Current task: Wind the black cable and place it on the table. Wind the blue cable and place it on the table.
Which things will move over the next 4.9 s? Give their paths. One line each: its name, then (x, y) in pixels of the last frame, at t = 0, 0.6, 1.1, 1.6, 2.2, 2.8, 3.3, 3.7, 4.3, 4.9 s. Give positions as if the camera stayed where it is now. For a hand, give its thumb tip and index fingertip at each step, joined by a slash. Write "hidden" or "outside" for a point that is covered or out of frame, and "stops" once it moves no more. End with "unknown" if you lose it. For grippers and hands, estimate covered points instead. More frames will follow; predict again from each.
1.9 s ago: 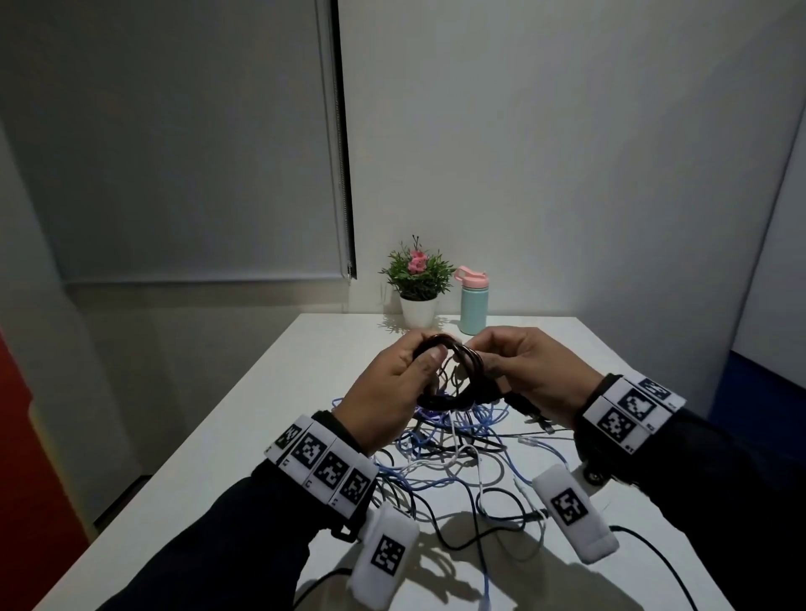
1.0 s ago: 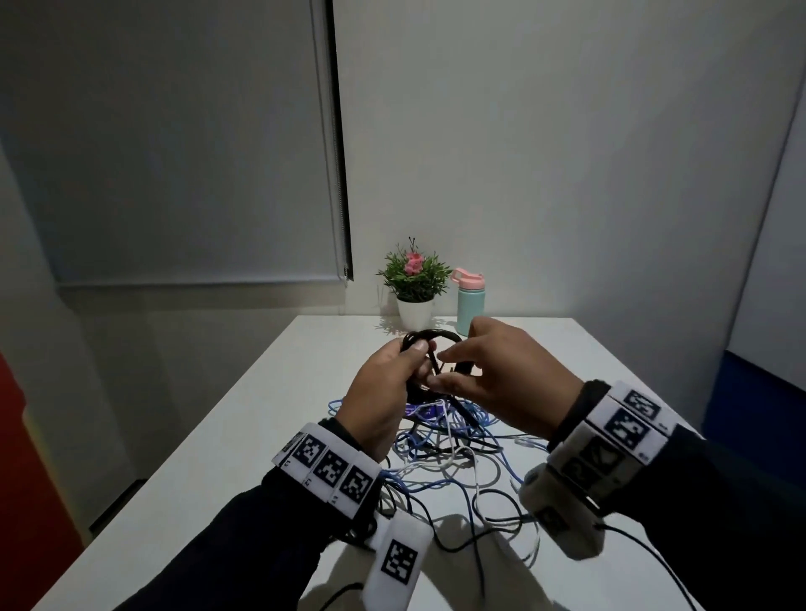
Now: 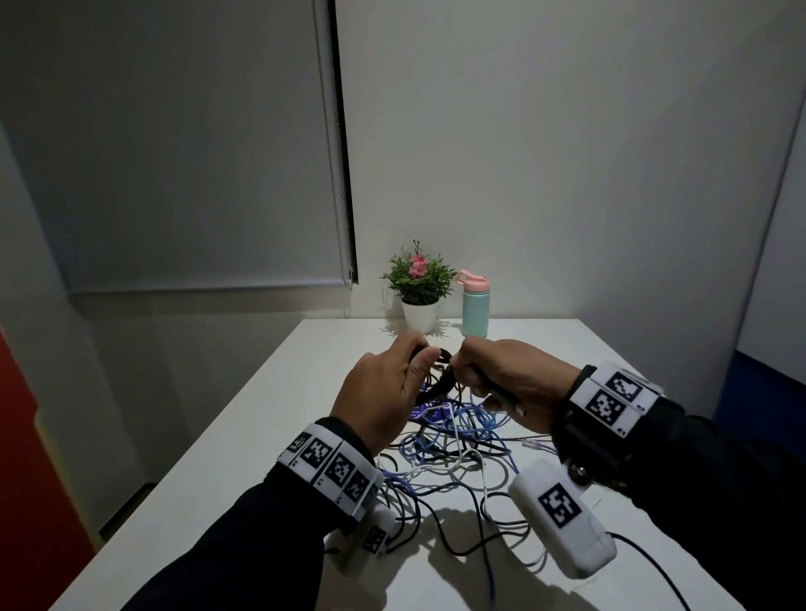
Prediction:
thick black cable: (440, 378) (445, 387) (444, 342) (437, 343) (428, 348) (455, 436) (528, 400) (533, 410) (528, 424) (528, 424)
blue ethernet cable: (460, 464) (460, 464) (460, 464) (460, 464) (460, 464) (460, 464) (460, 464) (460, 464) (376, 446) (385, 274)
left hand: (431, 347)/(426, 355) (427, 339)/(436, 366) (414, 308)/(442, 327) (404, 311)/(442, 330) (382, 321)/(407, 346) (443, 423)/(447, 432) (404, 431)/(406, 434) (382, 446)/(383, 448) (410, 463)/(414, 420) (342, 341)/(356, 363)
right hand: (449, 357)/(466, 375) (475, 365)/(469, 368) (485, 318)/(471, 311) (465, 327)/(439, 333) (426, 382)/(422, 366) (469, 419)/(476, 399) (546, 389)/(551, 394) (548, 398)/(563, 403) (419, 439)/(421, 451) (517, 251)/(507, 257)

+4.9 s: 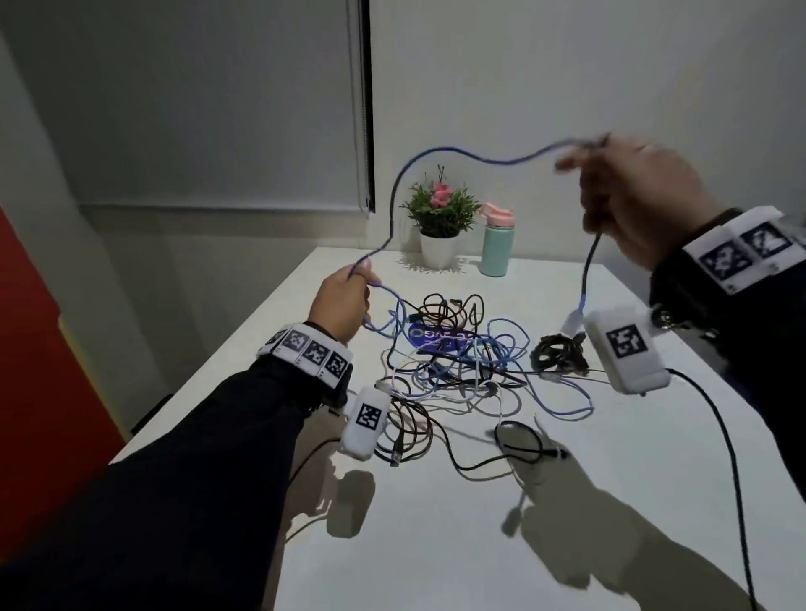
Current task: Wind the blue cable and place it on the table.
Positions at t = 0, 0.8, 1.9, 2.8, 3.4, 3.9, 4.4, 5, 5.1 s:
blue ethernet cable: (441, 150) (498, 212) (514, 177) (502, 248) (491, 274) (460, 273) (514, 245) (502, 257) (493, 243)
left hand: (364, 261)/(378, 284) (484, 194)/(469, 197) (400, 178)/(421, 147) (467, 302)/(456, 325) (462, 284)/(458, 315) (434, 229)/(465, 226) (471, 249)/(496, 285) (482, 241)/(516, 277) (462, 211)/(507, 216)
right hand: (571, 163)/(559, 170) (448, 255)/(448, 258) (528, 236)/(528, 238) (510, 243)/(508, 262) (471, 300)/(472, 315) (444, 366)/(455, 384) (497, 270)/(501, 295) (491, 266)/(500, 299) (469, 327)/(481, 353)

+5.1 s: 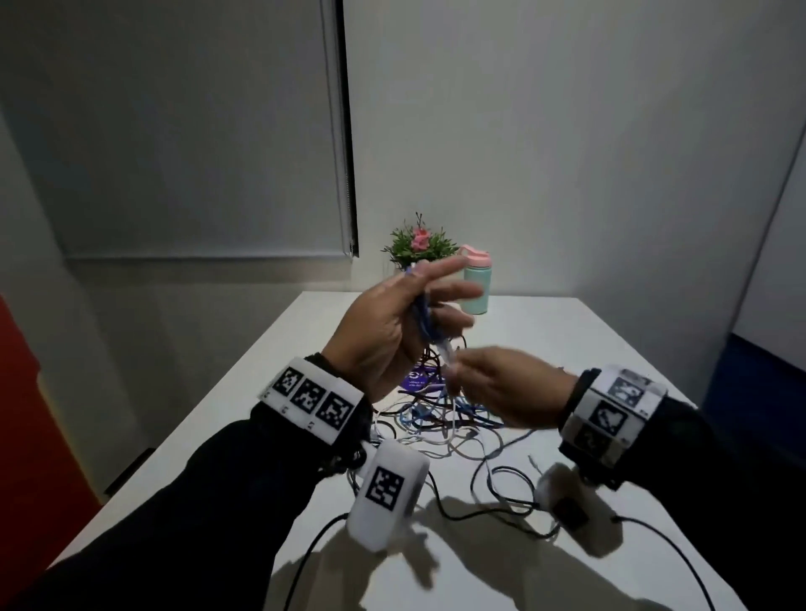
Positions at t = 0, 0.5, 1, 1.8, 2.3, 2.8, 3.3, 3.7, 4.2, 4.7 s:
blue ethernet cable: (426, 315) (453, 306) (442, 335) (437, 323) (454, 335) (448, 314) (417, 287) (443, 335) (458, 346) (458, 368)
left hand: (428, 264)/(469, 267) (436, 270)/(465, 306) (451, 309)/(471, 361) (440, 292)/(460, 353) (436, 277)/(446, 326) (424, 276)/(440, 294) (391, 261)/(404, 266) (424, 305)/(434, 324) (434, 323)/(454, 339) (447, 353)/(446, 369)
right hand: (444, 369)/(456, 394) (457, 321)/(471, 347) (465, 311)/(482, 328) (470, 288)/(478, 297) (450, 301)/(449, 318) (467, 312)/(469, 340) (424, 429)/(415, 436) (457, 305)/(449, 301) (464, 311)/(461, 328) (469, 321)/(465, 331)

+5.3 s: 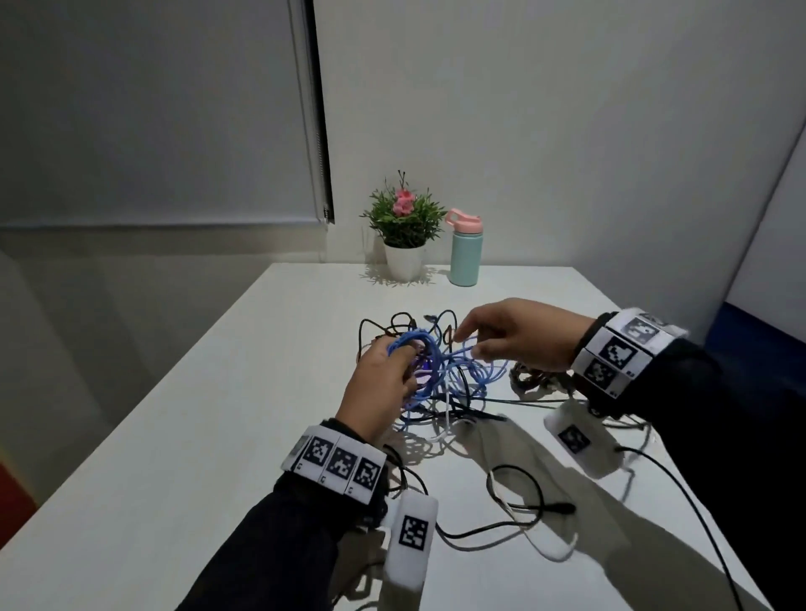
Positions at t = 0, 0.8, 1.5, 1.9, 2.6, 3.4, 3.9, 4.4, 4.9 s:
blue ethernet cable: (418, 363) (429, 364) (446, 370) (439, 381) (426, 384) (406, 375) (401, 375) (398, 373) (421, 346)
left hand: (410, 345)/(415, 354) (424, 362)/(437, 361) (428, 357)/(439, 379) (422, 358)/(436, 374) (415, 353)/(429, 378) (391, 342)/(398, 366) (376, 344)/(389, 364) (372, 348)/(392, 364) (400, 335)/(420, 346)
right hand: (472, 351)/(456, 338) (435, 387)/(439, 383) (448, 388)/(453, 387) (468, 378)/(462, 401) (494, 319)/(493, 328) (502, 308)/(548, 328) (558, 291)/(542, 291) (493, 419)/(486, 421) (433, 331)/(420, 339)

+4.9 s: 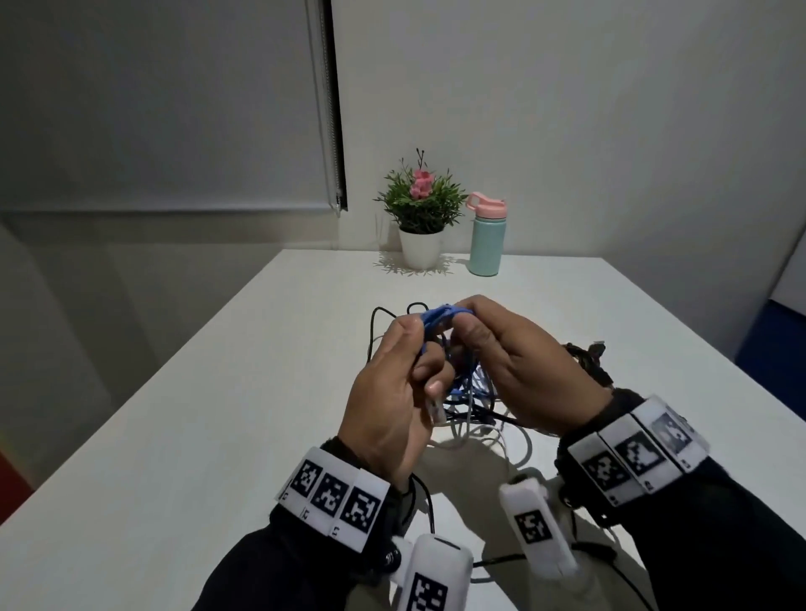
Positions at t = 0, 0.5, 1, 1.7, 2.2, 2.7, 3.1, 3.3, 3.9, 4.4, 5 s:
blue ethernet cable: (443, 334) (471, 353) (474, 348) (481, 301) (465, 297) (469, 375) (462, 382) (467, 384) (456, 382) (441, 373) (422, 352)
left hand: (418, 321)/(442, 333) (483, 252)/(494, 324) (489, 281)/(483, 324) (479, 259)/(481, 264) (441, 255)/(452, 280) (454, 332)/(462, 354) (468, 355)/(462, 369) (467, 347)/(458, 366) (454, 346)/(449, 362) (435, 332)/(433, 350) (416, 316)/(410, 330)
right hand: (458, 316)/(441, 327) (462, 303)/(438, 304) (483, 298)/(490, 286) (489, 294)/(465, 299) (493, 283)/(481, 283) (491, 361)/(496, 379) (477, 382)/(507, 397) (493, 369)/(507, 389) (504, 367)/(511, 379) (515, 345)/(536, 363) (550, 332)/(540, 346)

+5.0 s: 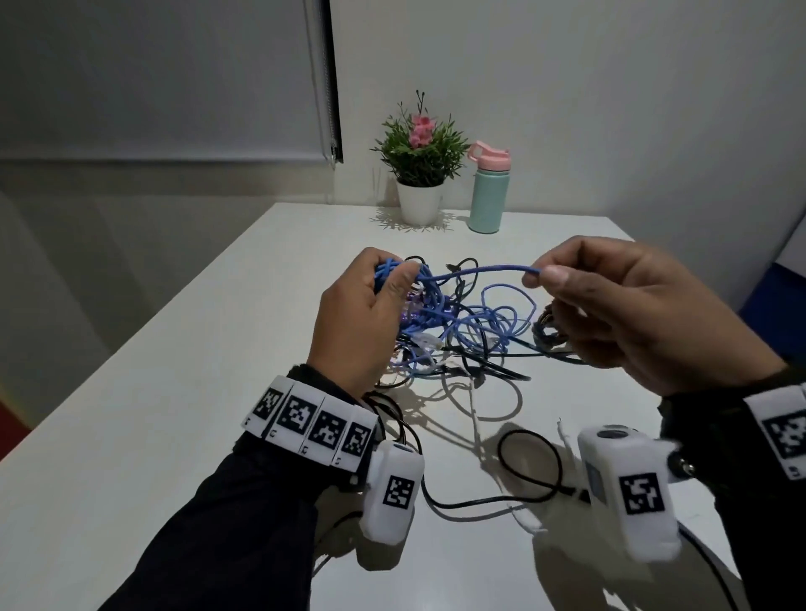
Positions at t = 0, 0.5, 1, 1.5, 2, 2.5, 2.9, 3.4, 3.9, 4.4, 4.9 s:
blue ethernet cable: (413, 296) (411, 261) (473, 212) (470, 267) (453, 254) (450, 252) (443, 262) (441, 257) (441, 241) (415, 235) (433, 237)
left hand: (408, 259)/(402, 276) (387, 218)/(405, 237) (451, 165)/(476, 172) (482, 254)/(474, 221) (457, 228)/(461, 236) (465, 253)/(469, 247) (444, 200)/(446, 253) (445, 222)/(437, 251) (455, 236)/(438, 222) (405, 211)/(414, 222) (431, 221)/(446, 224)
right hand: (547, 272)/(536, 290) (528, 229)/(527, 240) (472, 258)/(469, 252) (452, 293)/(464, 309) (512, 203)/(499, 197) (459, 270)/(462, 268) (477, 218)/(486, 237) (500, 221)/(506, 232) (464, 229)/(458, 252) (544, 187)/(541, 189) (444, 251)/(436, 229)

